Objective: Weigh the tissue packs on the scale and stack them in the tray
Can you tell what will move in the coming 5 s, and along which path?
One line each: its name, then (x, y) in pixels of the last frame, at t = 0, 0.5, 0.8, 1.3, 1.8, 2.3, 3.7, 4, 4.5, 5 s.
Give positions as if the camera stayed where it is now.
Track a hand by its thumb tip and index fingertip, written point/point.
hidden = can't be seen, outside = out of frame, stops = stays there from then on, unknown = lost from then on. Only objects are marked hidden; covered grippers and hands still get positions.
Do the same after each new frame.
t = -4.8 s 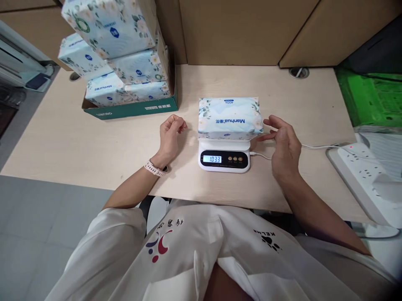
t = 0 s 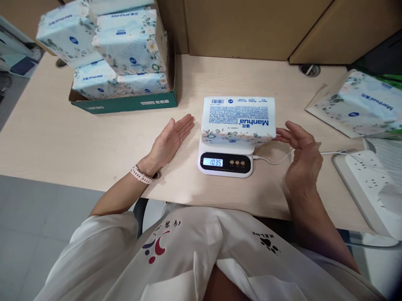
floral Manhua tissue pack: (358, 103) (358, 103) (358, 103) (358, 103) (358, 103) (358, 103) (348, 80) (356, 83) stops
floral Manhua tissue pack with barcode side up: (239, 120) (239, 120) (239, 120) (239, 120) (239, 120) (214, 129) (296, 72) stops
floral Manhua tissue pack: (129, 42) (129, 42) (129, 42) (129, 42) (129, 42) (129, 42) (129, 42) (129, 42) (129, 44) (203, 124)
left hand: (172, 113)/(193, 111) (171, 115)/(194, 110) (170, 114)/(193, 110) (171, 114)/(193, 111) (168, 116)/(195, 115) (179, 146)/(198, 116) (281, 96)/(294, 52) (288, 28)/(275, 10) outside/(91, 1) (149, 143)/(171, 113)
right hand: (313, 144)/(284, 123) (282, 149)/(275, 120) (282, 149)/(275, 120) (282, 151)/(272, 120) (275, 151)/(286, 117) (242, 162)/(234, 120) (314, 93)/(335, 63) (319, 39)/(326, 2) outside/(129, 25) (256, 142)/(230, 111)

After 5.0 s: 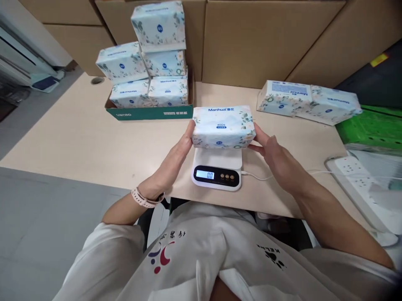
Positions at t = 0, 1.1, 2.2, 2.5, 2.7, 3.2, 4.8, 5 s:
floral Manhua tissue pack: (223, 126) (221, 131) (221, 131) (221, 131) (221, 131) (233, 124) (352, 72) (352, 72)
floral Manhua tissue pack: (159, 23) (159, 23) (159, 23) (159, 23) (159, 23) (159, 23) hidden (212, 69)
left hand: (190, 132)/(199, 116) (178, 98)/(188, 92) (174, 115)/(191, 119) (174, 105)/(192, 108) (176, 110)/(188, 115) (216, 123)/(200, 127) unknown
right hand: (269, 134)/(244, 118) (274, 142)/(254, 121) (291, 168)/(309, 129) (279, 151)/(262, 123) (271, 146)/(253, 122) (251, 135)/(252, 117) unknown

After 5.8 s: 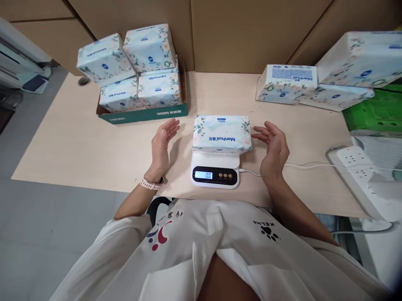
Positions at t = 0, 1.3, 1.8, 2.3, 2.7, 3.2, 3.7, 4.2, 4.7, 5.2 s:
floral Manhua tissue pack: (222, 134) (222, 134) (222, 134) (220, 133) (222, 129) (298, 44) (298, 53) (306, 54) stops
floral Manhua tissue pack: (150, 48) (150, 48) (150, 48) (150, 48) (150, 48) (150, 48) (150, 48) (148, 53) (150, 55) (153, 56)
left hand: (163, 124)/(176, 119) (166, 120)/(179, 136) (170, 122)/(179, 136) (184, 137)/(188, 128) (204, 143)/(208, 121) (279, 47)/(268, 26) (228, 62)/(226, 43) (125, 65)/(121, 53) (124, 65)/(124, 64) (112, 34)/(138, 54)
right hand: (276, 134)/(261, 123) (291, 131)/(264, 127) (292, 132)/(259, 133) (263, 139)/(245, 138) (242, 146)/(243, 126) (298, 55)/(319, 40) (280, 57)/(280, 46) (144, 62)/(138, 19) (158, 74)/(153, 43) (147, 56)/(152, 31)

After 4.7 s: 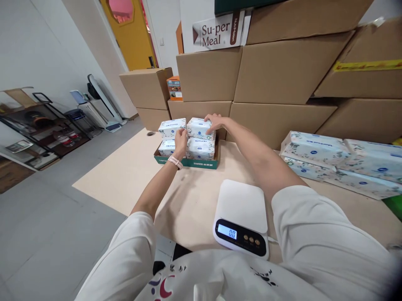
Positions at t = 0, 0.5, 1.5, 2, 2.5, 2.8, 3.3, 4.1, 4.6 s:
floral Manhua tissue pack: (200, 128) (203, 129) (246, 192) (261, 177) (261, 177) (261, 177) (261, 177) (262, 176) (331, 125)
left hand: (185, 131)/(185, 131) (187, 119)/(195, 127) (223, 194)/(234, 184) (231, 172)/(237, 171) (222, 173)/(226, 171) (222, 173)/(227, 171) (223, 172)/(228, 172) (241, 169)/(243, 162) (309, 127)/(300, 112)
right hand: (203, 139)/(204, 123) (201, 130)/(207, 119) unknown

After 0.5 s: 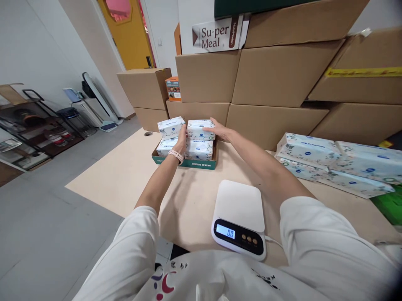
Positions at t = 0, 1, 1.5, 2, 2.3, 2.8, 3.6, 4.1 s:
floral Manhua tissue pack: (201, 130) (244, 192) (258, 177) (258, 177) (258, 177) (258, 177) (260, 176) (324, 127)
left hand: (186, 119)/(194, 128) (222, 194)/(232, 184) (229, 172)/(234, 171) (220, 173)/(224, 171) (221, 173)/(225, 171) (221, 172)/(227, 172) (239, 169)/(241, 162) (304, 129)/(295, 114)

